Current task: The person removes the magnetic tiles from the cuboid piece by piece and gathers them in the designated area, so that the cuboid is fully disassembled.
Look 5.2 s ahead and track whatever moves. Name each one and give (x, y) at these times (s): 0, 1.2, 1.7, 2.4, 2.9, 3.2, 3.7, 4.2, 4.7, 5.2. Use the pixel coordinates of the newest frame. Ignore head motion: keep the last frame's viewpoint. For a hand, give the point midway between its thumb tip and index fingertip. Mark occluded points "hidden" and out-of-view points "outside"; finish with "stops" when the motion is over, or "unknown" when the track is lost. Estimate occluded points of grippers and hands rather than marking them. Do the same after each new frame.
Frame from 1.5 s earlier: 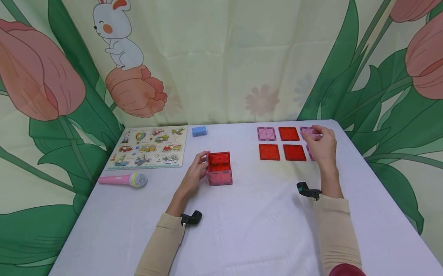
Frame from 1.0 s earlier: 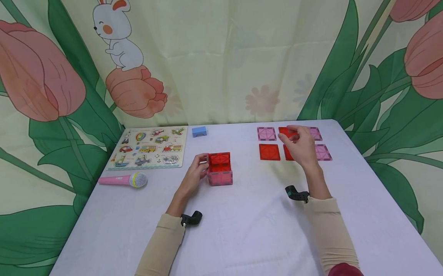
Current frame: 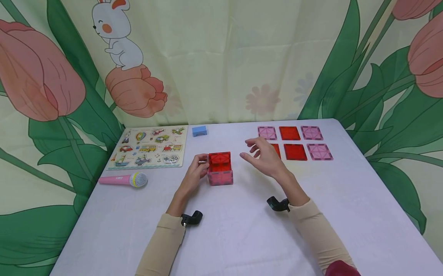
pink square magnetic tile: (221, 178) (220, 179) (221, 179) (222, 182) (225, 180) (230, 176) (245, 165) (252, 164) (262, 168) (270, 171)
right hand: (246, 150) (228, 175) (229, 178) (231, 184) (233, 181) (238, 176) (252, 164) (259, 161) (267, 161) (276, 164)

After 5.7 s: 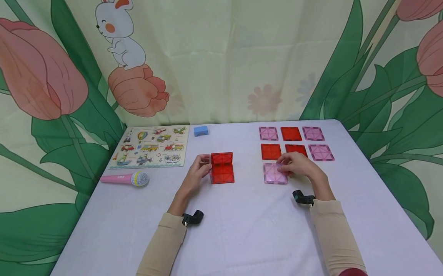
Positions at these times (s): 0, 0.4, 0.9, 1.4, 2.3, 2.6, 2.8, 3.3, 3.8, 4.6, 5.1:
red square magnetic tile: (222, 159) (222, 159) (222, 159) (222, 159) (222, 159) (222, 159) (222, 159) (221, 159) (221, 159) (224, 155) (230, 151)
right hand: (280, 167) (280, 167) (281, 168) (279, 164) (253, 150) (245, 149) (239, 150) (231, 156) (229, 158) (231, 156) (237, 151)

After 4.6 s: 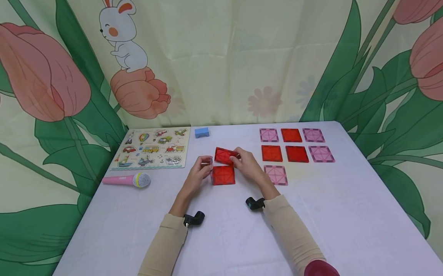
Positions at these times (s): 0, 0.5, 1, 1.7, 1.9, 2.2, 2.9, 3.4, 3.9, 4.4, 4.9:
red square magnetic tile: (225, 156) (231, 152) (237, 153) (246, 157) (252, 156) (261, 153) (291, 157) (299, 163) (301, 173) stops
right hand: (232, 157) (238, 152) (244, 154) (254, 153) (260, 150) (271, 147) (303, 148) (311, 154) (313, 166) (313, 169) (313, 170)

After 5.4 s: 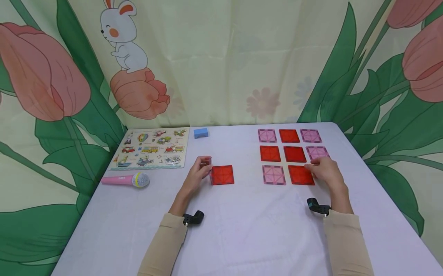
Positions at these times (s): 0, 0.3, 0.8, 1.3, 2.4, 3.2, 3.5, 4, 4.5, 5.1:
red square magnetic tile: (222, 175) (222, 175) (222, 175) (222, 175) (223, 175) (225, 175) (228, 173) (233, 171) (235, 169) (236, 167)
right hand: (311, 166) (305, 158) (283, 149) (257, 152) (231, 172) (232, 175) (236, 174) (240, 169) (243, 165) (245, 163)

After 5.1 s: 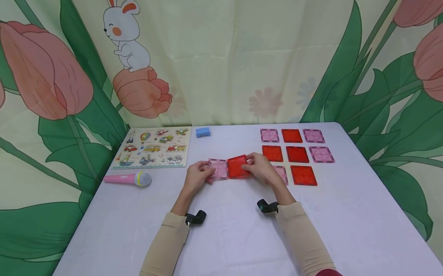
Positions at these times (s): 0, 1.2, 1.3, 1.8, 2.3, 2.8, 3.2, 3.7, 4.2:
red square magnetic tile: (238, 167) (271, 155) (274, 155) (297, 157) (319, 161) (331, 168) (331, 173) stops
pink square magnetic tile: (218, 169) (219, 170) (220, 170) (220, 170) (220, 170) (220, 170) (220, 171) (222, 171) (227, 173)
right hand: (247, 163) (282, 151) (287, 150) (310, 152) (333, 157) (347, 164) (347, 170) (342, 173) (342, 175)

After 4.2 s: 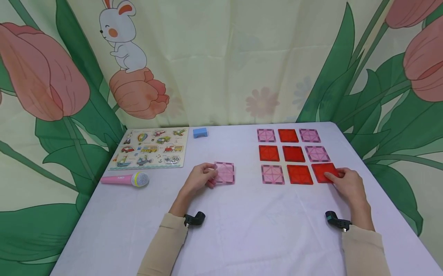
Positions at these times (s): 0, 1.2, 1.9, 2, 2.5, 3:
pink square magnetic tile: (224, 173) (251, 190) (270, 200) (272, 199) (276, 200) hidden
left hand: (219, 171) (247, 188) (265, 198) (265, 198) (268, 196) unknown

